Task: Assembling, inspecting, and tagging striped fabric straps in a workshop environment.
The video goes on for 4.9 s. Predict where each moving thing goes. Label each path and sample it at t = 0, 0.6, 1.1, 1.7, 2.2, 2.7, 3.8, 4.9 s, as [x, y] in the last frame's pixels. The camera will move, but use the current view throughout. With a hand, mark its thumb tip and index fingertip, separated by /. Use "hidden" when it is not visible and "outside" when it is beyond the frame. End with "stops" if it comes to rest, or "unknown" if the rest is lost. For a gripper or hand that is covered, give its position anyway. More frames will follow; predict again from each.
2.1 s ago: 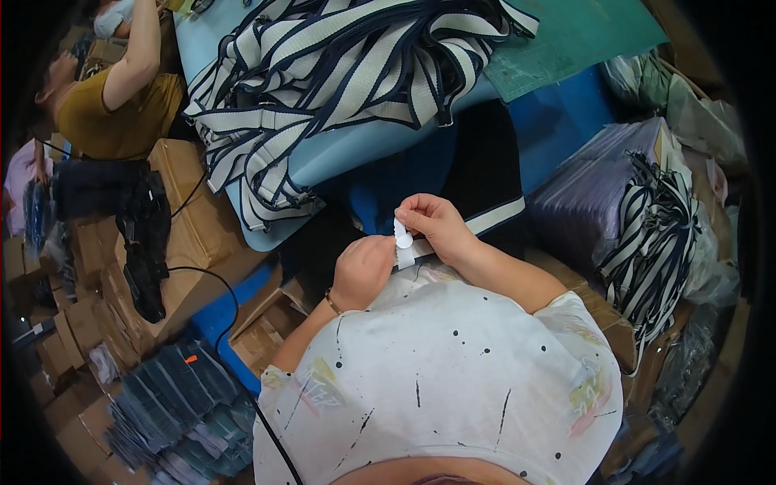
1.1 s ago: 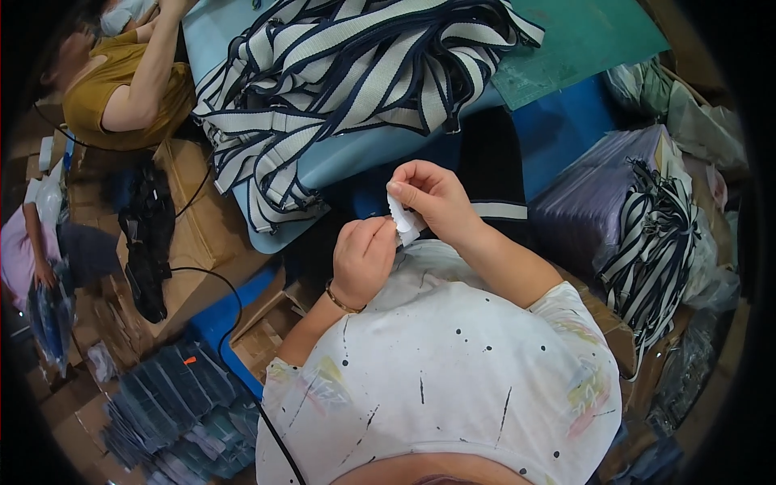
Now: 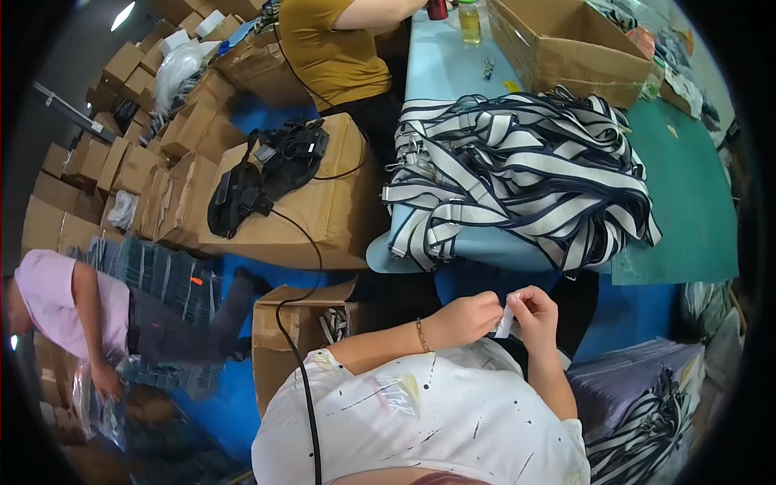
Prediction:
navy-edged white strap: [500, 332] [507, 339] [512, 316] [499, 325] [493, 316] [485, 323] [419, 294] [328, 349]
small white paper tag: [506, 320] [474, 310] [499, 307] [485, 305] [472, 298] [471, 303] [359, 312] hidden
left hand: [495, 324]/[497, 320] [491, 325]/[495, 320] [485, 319]/[491, 305] [492, 314]/[496, 296] [473, 305]/[481, 295] [472, 307]/[478, 299] [361, 304]/[363, 280] [296, 380]/[291, 376]
right hand: [510, 298]/[512, 298] [476, 306]/[479, 304] [500, 281]/[500, 283] [477, 286]/[481, 287] [489, 334]/[486, 300] [481, 335]/[484, 310] [466, 332]/[460, 299] [376, 318]/[364, 303]

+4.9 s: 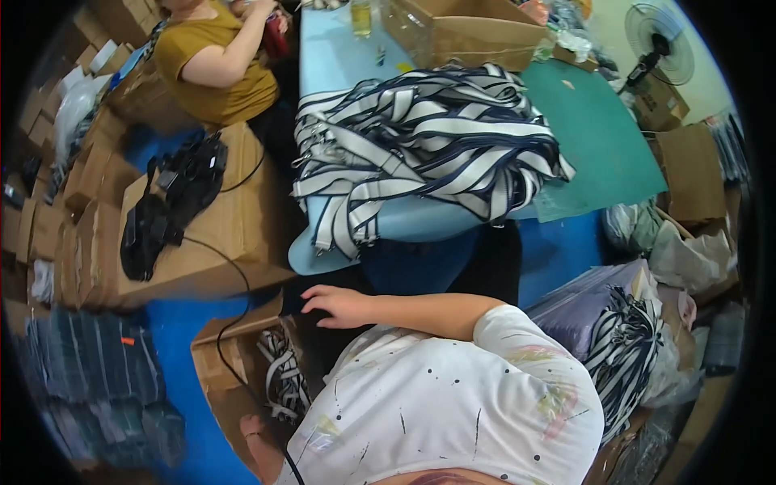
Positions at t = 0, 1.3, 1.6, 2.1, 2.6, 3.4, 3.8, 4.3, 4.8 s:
navy-edged white strap with metal slider: hidden hidden hidden [407, 205] [435, 211] [552, 116] [643, 161] [654, 241] [577, 230]
left hand: [259, 414]/[252, 411] [369, 214]/[361, 183] [359, 217]/[348, 187] [362, 226]/[364, 212] [402, 273]/[407, 264] [436, 220]/[435, 167] [446, 186]/[436, 147] [453, 197]/[455, 158] [456, 229]/[467, 214]

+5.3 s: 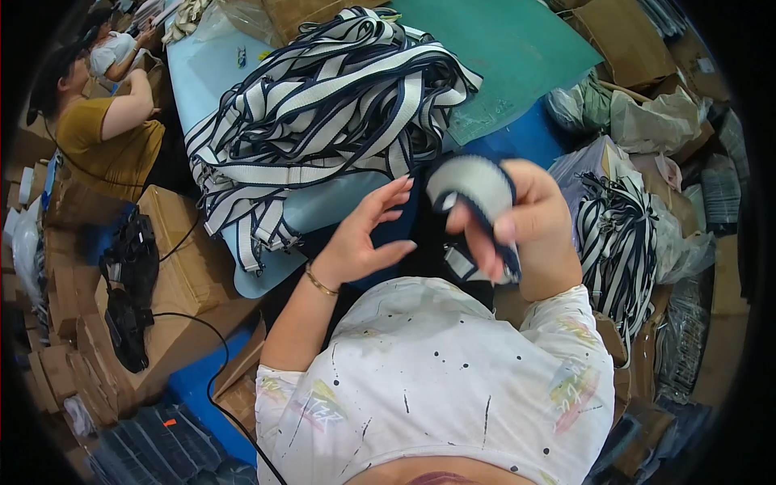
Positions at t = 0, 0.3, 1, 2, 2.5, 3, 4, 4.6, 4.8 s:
navy-edged white strap with metal slider: [473, 188] [447, 242] [434, 197] [428, 220] [387, 232] [355, 231] [404, 253] [382, 255] [371, 253]
left hand: [409, 246]/[405, 185] [415, 263]/[419, 240] [338, 269]/[330, 253] [352, 276]/[340, 259] [398, 260]/[377, 240] [364, 244]/[369, 242] [372, 292]/[384, 284] [324, 323]/[337, 299] [268, 346]/[273, 327]
right hand: [506, 225]/[459, 217] [493, 271]/[465, 270] [537, 136]/[533, 118] [460, 168]/[451, 164] [374, 224]/[373, 204] [373, 241]/[357, 212] [428, 223]/[424, 205] [442, 192]/[430, 188] [465, 169]/[453, 170]

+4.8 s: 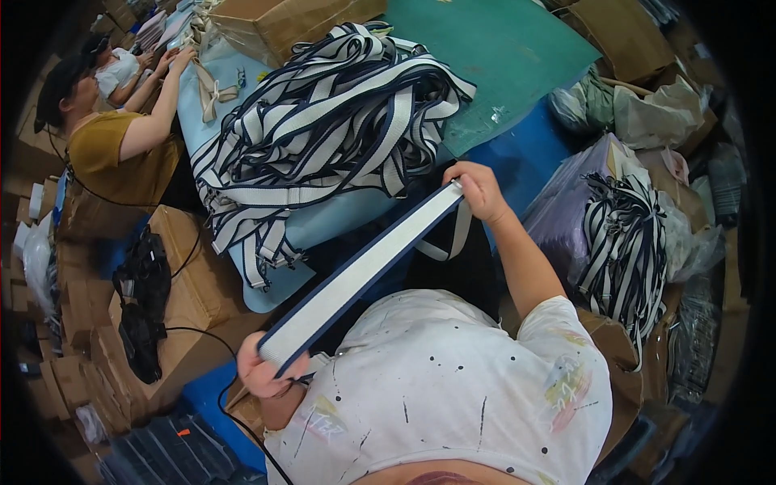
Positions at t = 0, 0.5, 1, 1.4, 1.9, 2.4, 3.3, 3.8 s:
navy-edged white strap with metal slider: [367, 269] [391, 244] [487, 226] [430, 282] [376, 261] [294, 309] [482, 241] [410, 258]
left hand: [271, 358]/[275, 340] [253, 377]/[263, 370] [363, 296]/[367, 276] [427, 273]/[444, 244] [302, 299]/[302, 276] [249, 327]/[233, 299] [294, 342]/[286, 328] [320, 393]/[305, 375]
right hand: [461, 181]/[450, 183] [528, 124]/[511, 127] [606, 120]/[558, 132] [545, 319]/[496, 350] [455, 160]/[437, 178] [380, 325]/[365, 299] [692, 140]/[634, 68] [508, 122]/[481, 123]

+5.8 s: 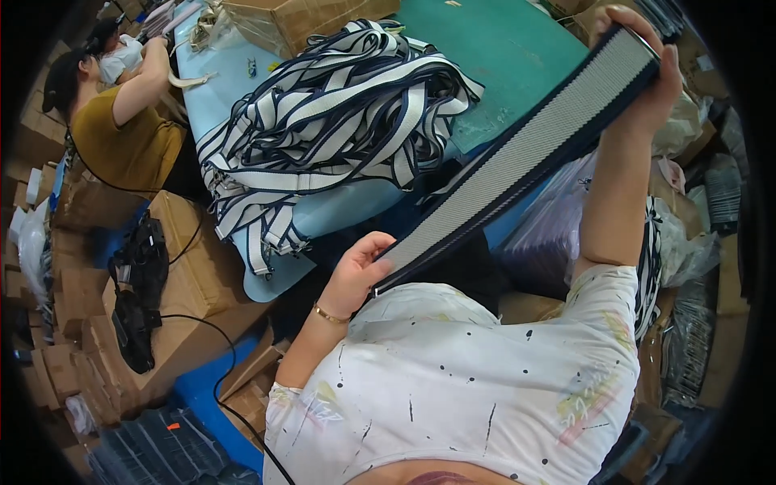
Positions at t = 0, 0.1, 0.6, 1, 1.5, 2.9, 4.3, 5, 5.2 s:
navy-edged white strap with metal slider: [515, 164] [536, 177] [570, 211] [404, 251] [381, 268] [394, 259] [398, 266] [388, 277] [387, 273]
left hand: [388, 263]/[394, 248] [414, 270]/[423, 257] [421, 270]/[429, 257] [366, 275]/[367, 274] [373, 273]/[383, 263] [369, 294]/[376, 297] [349, 305]/[356, 302] stops
right hand: [679, 63]/[628, 22] [691, 75]/[637, 25] [722, 144]/[697, 96] [448, 211]/[443, 187] [382, 279]/[374, 248] [378, 290]/[366, 274] [444, 240]/[429, 227] [417, 256]/[409, 250] [415, 251]/[411, 246]

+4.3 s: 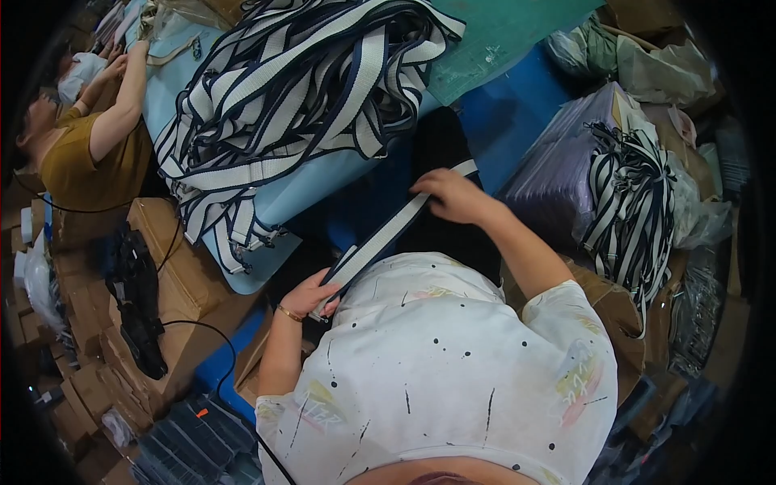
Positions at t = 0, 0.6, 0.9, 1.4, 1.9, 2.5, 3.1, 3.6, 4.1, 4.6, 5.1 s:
navy-edged white strap with metal slider: [386, 236] [377, 249] [375, 245] [369, 243] [352, 263] [403, 208] [384, 205] [381, 237] [398, 224] [456, 180] [452, 213]
left hand: [338, 285]/[346, 279] [341, 290]/[345, 285] [341, 288]/[346, 283] [342, 283]/[347, 277] [331, 272]/[352, 246] [356, 278]/[341, 233] [384, 228]/[369, 206] [369, 247]/[363, 228] [365, 259]/[362, 213] [364, 264]/[361, 249] [374, 296]/[383, 277]
right hand: [436, 203]/[418, 189] [406, 223]/[398, 217] [404, 217]/[399, 212] [395, 197]/[385, 183] [372, 281]/[336, 272] [402, 174]/[378, 169] [405, 196]/[367, 185] [386, 265]/[358, 225] [399, 254]/[388, 197] [610, 87]/[556, 59] [554, 105]/[497, 96]

